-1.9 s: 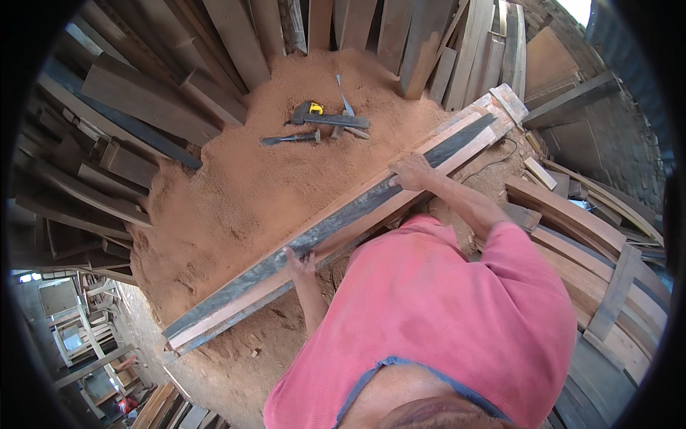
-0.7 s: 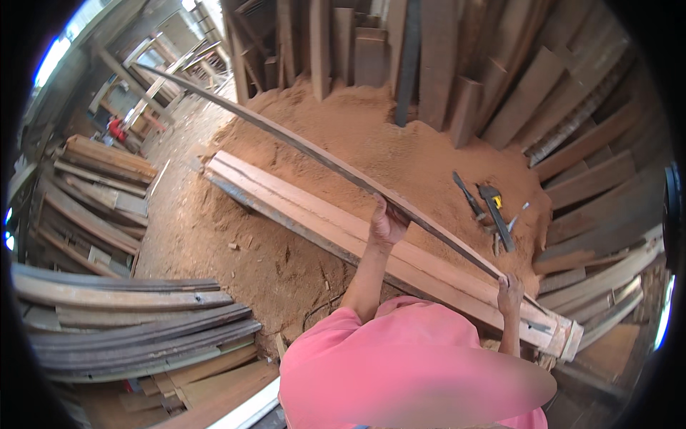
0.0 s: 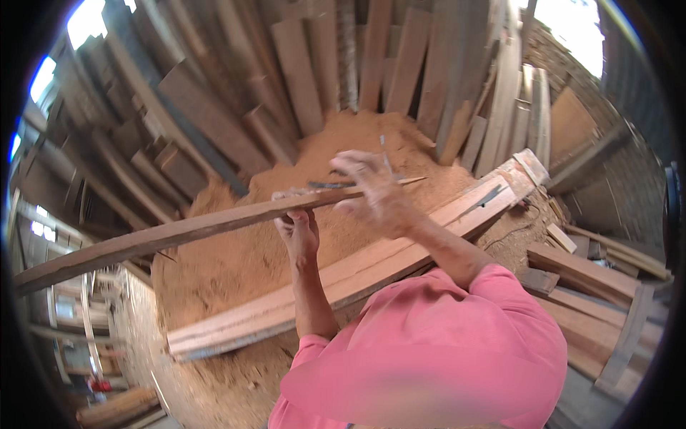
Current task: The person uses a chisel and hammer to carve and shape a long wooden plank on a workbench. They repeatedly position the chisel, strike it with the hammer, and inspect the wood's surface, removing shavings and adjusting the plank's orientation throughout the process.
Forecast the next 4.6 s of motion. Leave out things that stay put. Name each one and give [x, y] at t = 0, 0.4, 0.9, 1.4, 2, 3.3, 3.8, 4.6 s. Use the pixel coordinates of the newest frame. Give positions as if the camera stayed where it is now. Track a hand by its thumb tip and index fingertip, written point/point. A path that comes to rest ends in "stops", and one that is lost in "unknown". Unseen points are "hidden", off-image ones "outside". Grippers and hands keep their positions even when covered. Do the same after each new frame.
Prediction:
long dark weathered board: [252, 212] [311, 114] [576, 69] [543, 29] [523, 9] [501, 41] [494, 31] [493, 28]
left hand: [300, 213]/[297, 198] [392, 162]/[386, 151] [401, 242]/[388, 229] [416, 266]/[398, 249] [428, 247]/[414, 237] [425, 247]/[420, 243] [424, 231]/[419, 231] [426, 228]/[421, 231]
right hand: [340, 208]/[343, 160] [379, 146]/[386, 141] [603, 54]/[591, 46] unknown

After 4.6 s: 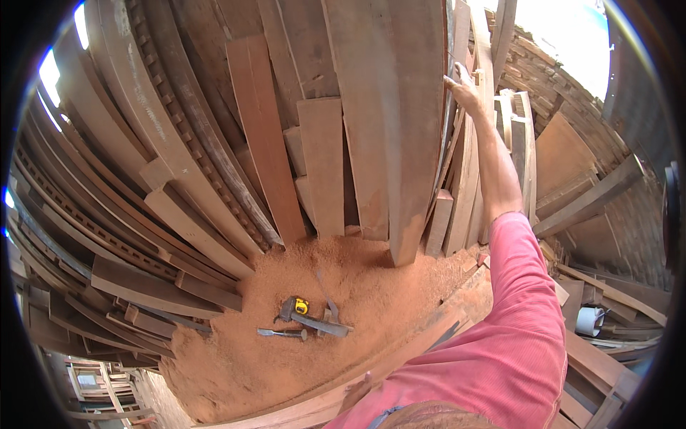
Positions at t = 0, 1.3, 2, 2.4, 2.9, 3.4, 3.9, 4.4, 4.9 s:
long dark weathered board: [449, 70] [452, 82] [433, 66] [433, 66] hidden hidden hidden hidden hidden
dark square-headed hammer: [311, 322] [311, 322] [311, 322] [311, 322] [311, 322] [311, 322] [311, 322] [311, 322] [283, 328]
left hand: [372, 377]/[372, 369] [374, 371]/[374, 366] [372, 369]/[369, 363] [375, 372]/[374, 366] [383, 401]/[368, 392] [357, 407]/[333, 401] [355, 398]/[332, 396] [365, 395]/[342, 400] [366, 395]/[344, 400]
right hand: [442, 77]/[453, 66] [456, 85]/[475, 83] [426, 275]/[429, 268] [406, 333]/[411, 317] [406, 341]/[407, 328] [412, 345]/[412, 329] [379, 339]/[375, 323] [316, 315]/[312, 301] [296, 322]/[296, 308]

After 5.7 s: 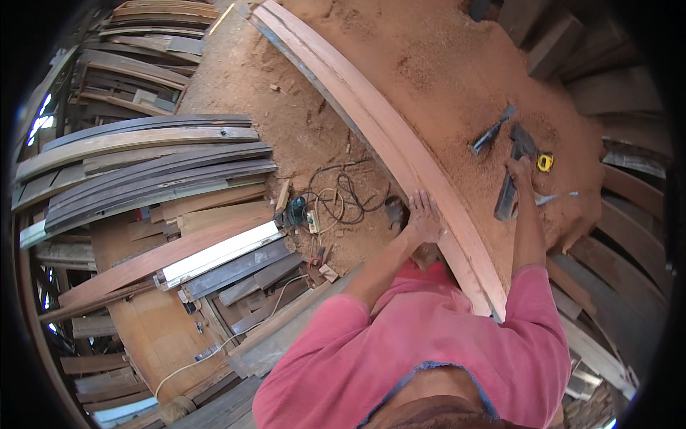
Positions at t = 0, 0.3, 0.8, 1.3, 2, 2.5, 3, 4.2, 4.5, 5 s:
dark square-headed hammer: [516, 169] [497, 212] [460, 293] [451, 294] [486, 391] [495, 375] [582, 349] [571, 297] [543, 316] [502, 361]
chisel: [492, 130] [492, 130] [492, 130] [495, 137] [544, 322] [519, 279] [517, 280] [503, 286] [510, 299] [485, 272]
left hand: [443, 230]/[431, 197] [448, 218]/[442, 200] [467, 167]/[483, 155] [486, 164]/[496, 152] [549, 335]/[556, 323] [540, 279]/[540, 274] [536, 279]/[536, 272] [518, 284]/[515, 281] [514, 303]/[513, 298] [470, 296]/[474, 297]
right hand: [509, 161]/[519, 161] [493, 208]/[504, 205] [448, 289]/[458, 299] [437, 279]/[440, 284] [480, 370]/[480, 371] [490, 357]/[484, 359] [579, 333]/[574, 335] [554, 293]/[560, 289] [524, 316]/[529, 317] [491, 348]/[490, 352]

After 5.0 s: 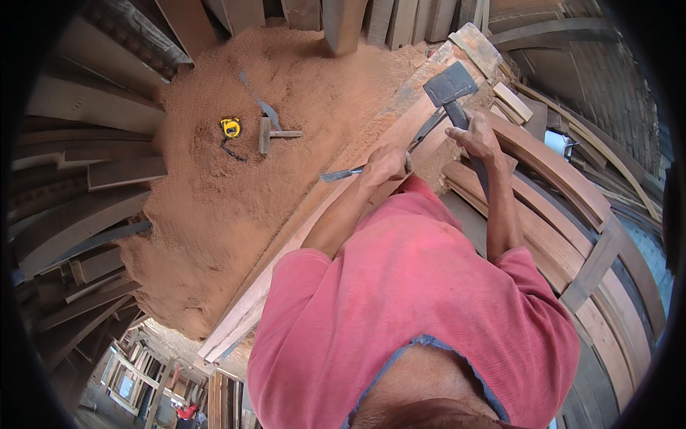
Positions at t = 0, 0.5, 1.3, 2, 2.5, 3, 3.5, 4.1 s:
dark square-headed hammer: [461, 120] [470, 118] [449, 22] [399, 35] [385, 29] [399, 46] [467, 82] [489, 123]
chisel: [362, 169] [270, 166] [386, 106] [398, 104] [398, 107] [404, 111] [386, 137] [418, 58]
dark forked wood sliver: [428, 127] [428, 127] [428, 127] [428, 127] [428, 127] [428, 127] [429, 84] [428, 29]
left hand: [397, 168]/[399, 159] [283, 166]/[270, 158] [369, 72]/[363, 76] [388, 72]/[388, 77] [390, 76]/[391, 82] [404, 83]/[403, 89] [431, 128]/[426, 120] [430, 66]/[416, 57]
right hand: [450, 131]/[457, 125] [454, 122]/[460, 120] [432, 36]/[434, 18] [400, 46]/[399, 39] [385, 37]/[376, 29] [409, 56]/[407, 52] [459, 92]/[465, 90] [476, 125]/[481, 126]

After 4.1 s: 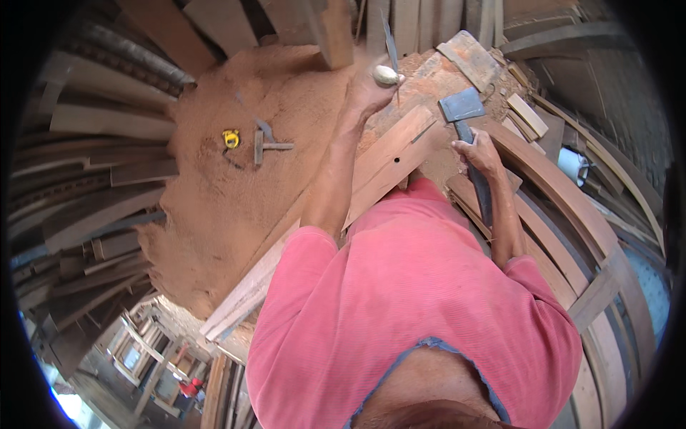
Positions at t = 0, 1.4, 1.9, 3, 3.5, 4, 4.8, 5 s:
dark square-headed hammer: [469, 142] [320, 131] [297, 94] [342, 132] [336, 187] [350, 208] [265, 281] [257, 288]
chisel: [386, 76] [319, 192] [295, 200] [285, 253] [303, 268] [347, 269] [338, 312] [334, 321]
left hand: [398, 84]/[384, 75] [318, 164]/[316, 170] [284, 170]/[285, 177] [307, 226]/[298, 220] [305, 241]/[296, 238] [354, 273]/[348, 269] [340, 311]/[339, 309] [334, 317]/[336, 316]
right hand: [455, 144]/[460, 144] [318, 143]/[321, 131] [281, 106]/[294, 98] [334, 148]/[338, 135] [339, 200]/[337, 190] [354, 221]/[343, 209] [266, 287]/[267, 283] [256, 293]/[257, 289]

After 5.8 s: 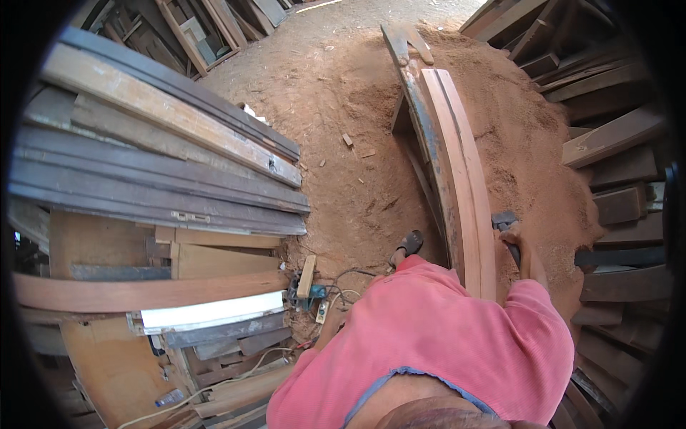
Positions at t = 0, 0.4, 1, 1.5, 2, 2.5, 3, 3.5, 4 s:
dark square-headed hammer: [511, 238] [518, 228] [500, 194] [545, 113] [562, 110] [499, 108] [526, 137] [568, 135] [503, 111]
chisel: [346, 228] [343, 181] [441, 76] [457, 72] [459, 81] [453, 83] [469, 70] [465, 91] [461, 94]
left hand: [346, 313]/[344, 312] [351, 187]/[346, 180] [462, 68]/[458, 65] [479, 73]/[477, 72] [481, 88]/[479, 88] [471, 92]/[469, 91] [477, 78]/[474, 76] [485, 99]/[482, 97] [482, 105]/[479, 104]
right hand: [505, 236]/[509, 239] [509, 221]/[511, 225] [492, 190]/[495, 192] [541, 106]/[543, 111] [569, 102]/[569, 107] [492, 99]/[494, 104] [522, 126]/[523, 132] [570, 123]/[569, 131] [495, 104]/[497, 110]

